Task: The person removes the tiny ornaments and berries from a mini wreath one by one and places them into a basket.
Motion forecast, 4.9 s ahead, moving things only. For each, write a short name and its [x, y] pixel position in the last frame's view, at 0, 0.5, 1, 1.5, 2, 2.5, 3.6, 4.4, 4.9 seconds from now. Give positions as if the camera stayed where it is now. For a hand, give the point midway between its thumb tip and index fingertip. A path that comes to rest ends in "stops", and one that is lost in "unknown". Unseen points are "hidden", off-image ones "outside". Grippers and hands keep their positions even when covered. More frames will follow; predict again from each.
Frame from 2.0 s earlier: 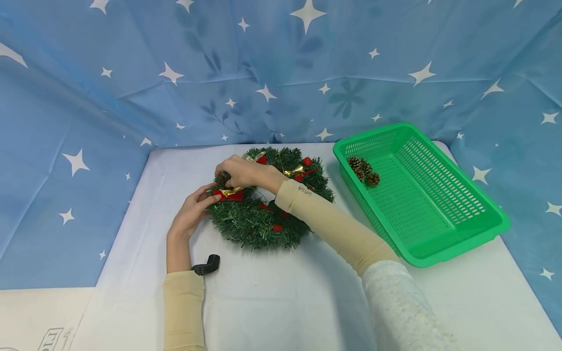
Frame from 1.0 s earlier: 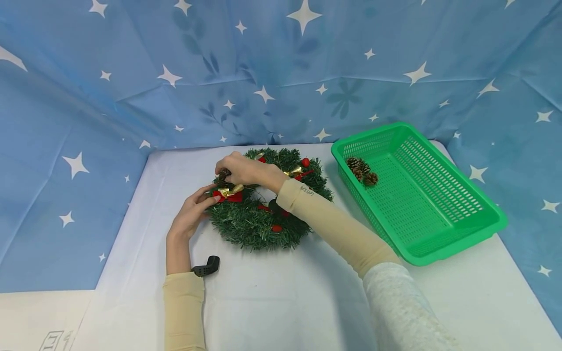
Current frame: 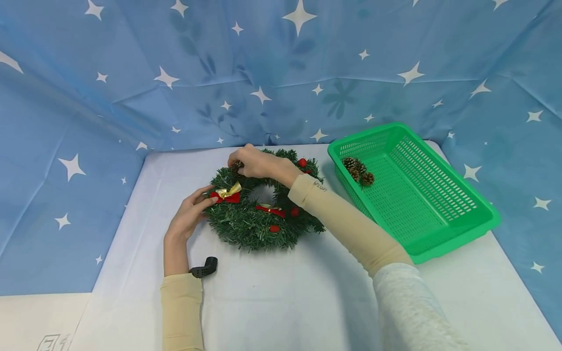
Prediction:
small brown pine cone: [236, 166] [248, 161] [258, 155] [273, 149] [290, 144] [310, 141] [355, 146] [371, 158] [374, 162]
right hand: [236, 170] [246, 165] [257, 158] [272, 152] [289, 145] [310, 140] [359, 143] [374, 155] [377, 159]

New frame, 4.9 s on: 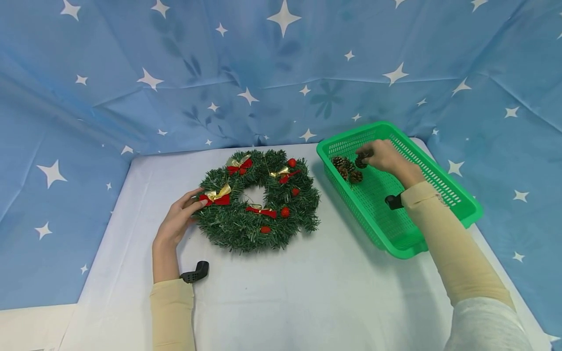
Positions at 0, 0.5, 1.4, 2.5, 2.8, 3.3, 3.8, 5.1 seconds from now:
right hand: [365, 157] [367, 160] [366, 161] [347, 147] [341, 145] [323, 144] [306, 152] [293, 163]

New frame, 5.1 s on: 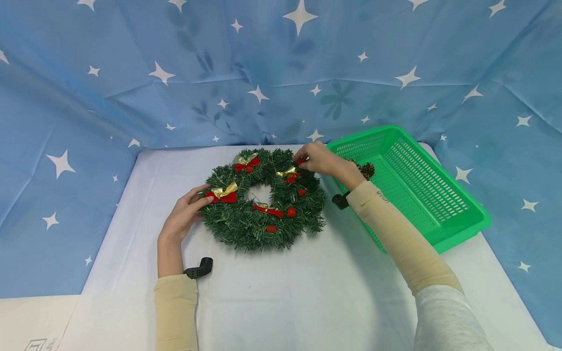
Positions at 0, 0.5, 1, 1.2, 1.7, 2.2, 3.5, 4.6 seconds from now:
small red berry ornament: [300, 160] [305, 157] [309, 156] [312, 154] [318, 154] [327, 152] [350, 170] [358, 185]
right hand: [301, 163] [306, 160] [310, 158] [313, 158] [319, 157] [329, 155] [353, 173] [361, 187]

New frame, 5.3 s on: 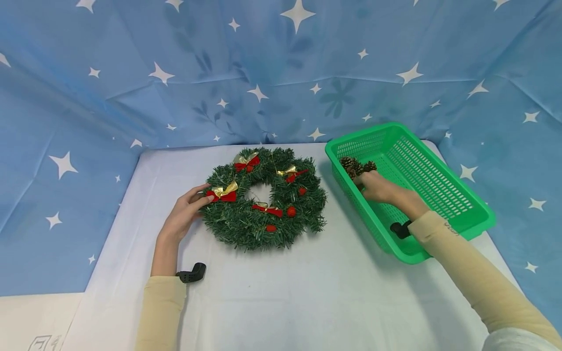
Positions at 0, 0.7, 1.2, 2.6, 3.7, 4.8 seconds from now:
right hand: [365, 187] [366, 187] [362, 187] [354, 185] [310, 205] [291, 215]

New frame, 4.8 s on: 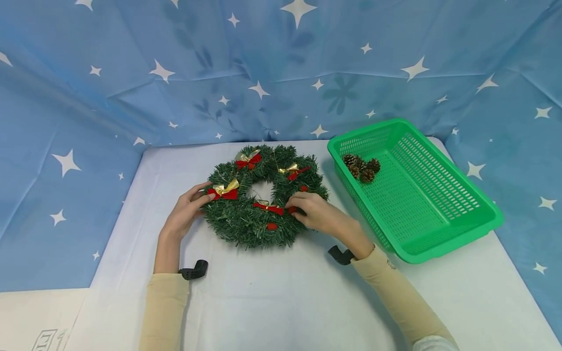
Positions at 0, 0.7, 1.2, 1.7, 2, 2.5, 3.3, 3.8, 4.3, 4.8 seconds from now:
small red berry ornament: [292, 210] [294, 208] [299, 205] [309, 201] [316, 197] [328, 191] [352, 178] [358, 175] [362, 177] [363, 179]
right hand: [292, 213] [296, 211] [302, 208] [313, 203] [320, 200] [331, 193] [355, 182] [362, 178] stops

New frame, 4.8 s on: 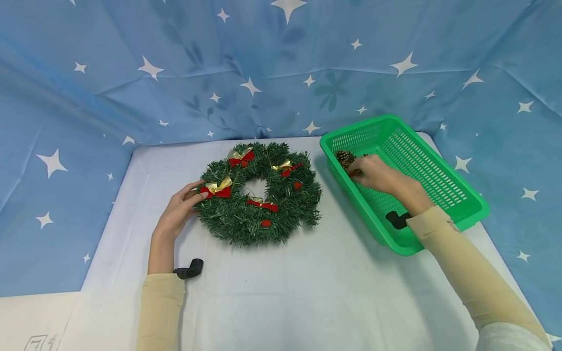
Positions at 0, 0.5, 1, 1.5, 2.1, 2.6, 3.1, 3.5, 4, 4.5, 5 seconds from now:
right hand: [354, 177] [355, 176] [355, 177] [354, 175] [352, 170] [347, 166] [339, 162] [326, 163] [312, 170] [303, 178] [299, 183]

